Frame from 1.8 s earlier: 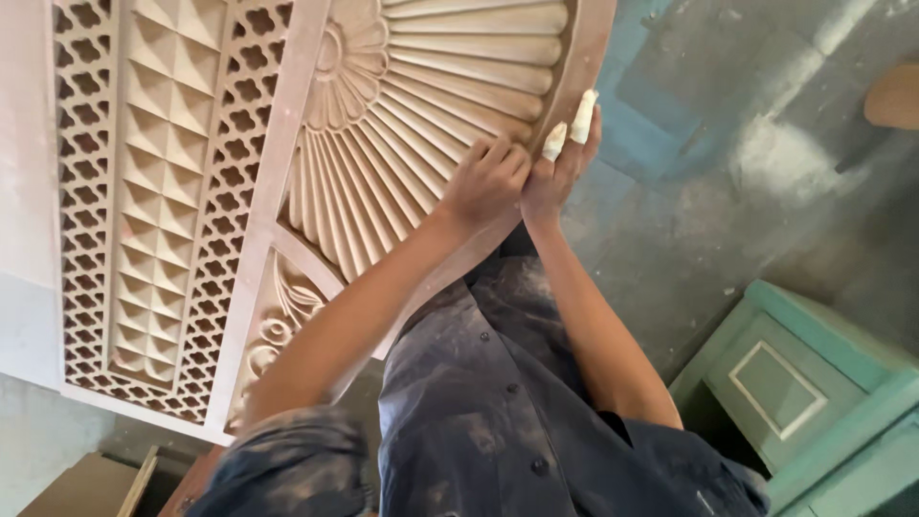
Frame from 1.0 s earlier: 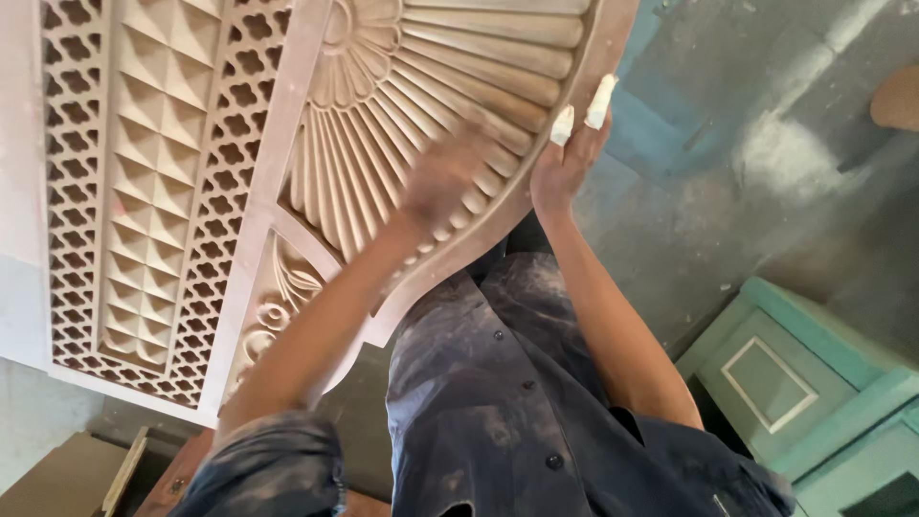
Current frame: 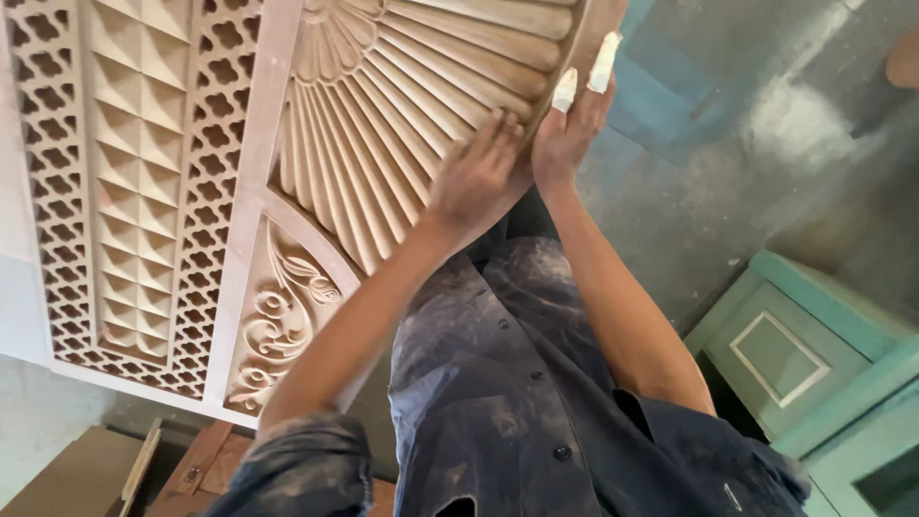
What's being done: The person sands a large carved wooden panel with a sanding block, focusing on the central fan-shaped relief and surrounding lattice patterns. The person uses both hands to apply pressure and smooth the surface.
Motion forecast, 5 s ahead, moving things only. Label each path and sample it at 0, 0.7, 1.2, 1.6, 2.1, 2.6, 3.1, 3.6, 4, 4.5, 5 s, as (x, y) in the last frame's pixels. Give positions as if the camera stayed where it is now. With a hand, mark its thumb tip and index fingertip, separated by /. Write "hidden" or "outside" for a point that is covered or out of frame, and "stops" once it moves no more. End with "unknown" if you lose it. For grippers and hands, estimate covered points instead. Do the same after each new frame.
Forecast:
small gray folded sandpaper piece: (503, 115) (444, 78) hidden hidden hidden hidden (436, 95) (371, 37) (390, 30) (473, 64) outside
left hand: (509, 163)/(518, 118) (475, 128)/(484, 89) (417, 102)/(434, 66) (410, 109)/(439, 82) (402, 81)/(412, 73) (503, 170)/(511, 161) (435, 113)/(428, 100) (451, 124)/(418, 118) (471, 115)/(443, 113) (485, 121)/(452, 121) (488, 137)/(456, 138)
right hand: (569, 82)/(607, 47) (569, 86)/(603, 51) (566, 84)/(592, 54) (565, 82)/(598, 53) (564, 79)/(608, 49) (558, 82)/(604, 38) (441, 74)/(422, 55) (428, 90)/(391, 34) (461, 80)/(418, 30) (519, 67)/(472, 61) outside/(416, 20)

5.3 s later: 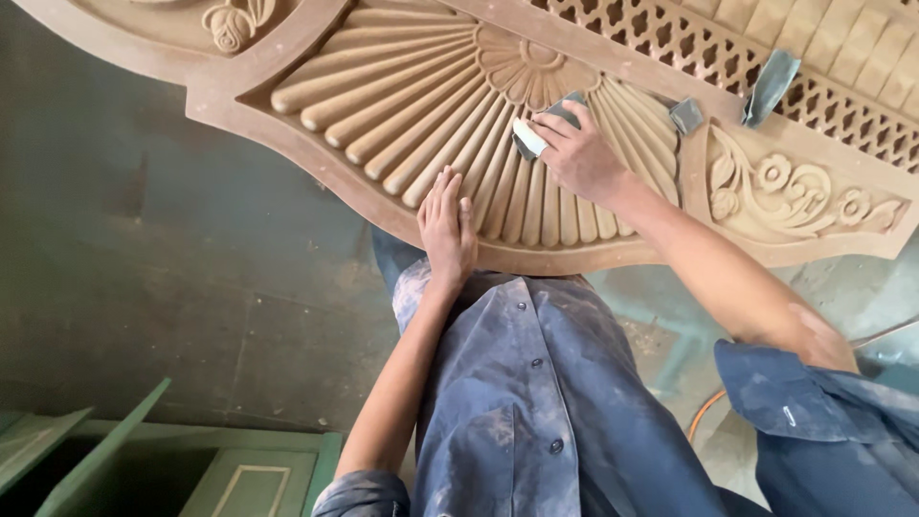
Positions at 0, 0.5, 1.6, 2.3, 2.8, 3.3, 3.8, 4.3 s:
small gray folded sandpaper piece: (554, 118) (563, 116) (499, 182) (515, 157) (516, 157) (490, 213) (510, 166) (535, 122)
left hand: (468, 199)/(458, 174) (474, 199)/(465, 174) (489, 184)/(483, 177) (438, 205)/(438, 198) (435, 212)/(435, 204) (435, 231)/(435, 223) (464, 214)/(459, 185) (467, 180)/(464, 146)
right hand: (545, 161)/(533, 138) (559, 160)/(550, 124) (516, 187)/(504, 161) (523, 178)/(511, 161) (501, 195)/(496, 183) (495, 215)/(485, 183) (511, 187)/(494, 167) (523, 163)/(518, 141)

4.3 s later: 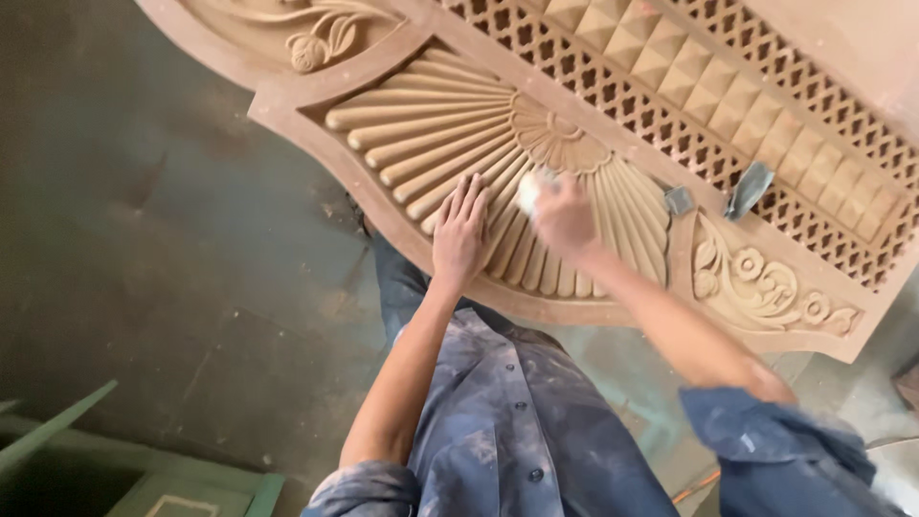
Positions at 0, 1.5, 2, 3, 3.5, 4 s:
small gray folded sandpaper piece: (547, 181) (522, 229) (486, 261) (546, 159) (514, 204) (530, 166)
left hand: (481, 219)/(483, 189) (472, 223)/(477, 189) (452, 218)/(457, 194) (444, 223)/(444, 197) (488, 260)/(491, 228) (472, 264)/(481, 240)
right hand: (531, 215)/(530, 194) (516, 246)/(509, 224) (492, 258)/(482, 246) (547, 202)/(535, 184) (511, 222)/(506, 197) (504, 201)/(522, 165)

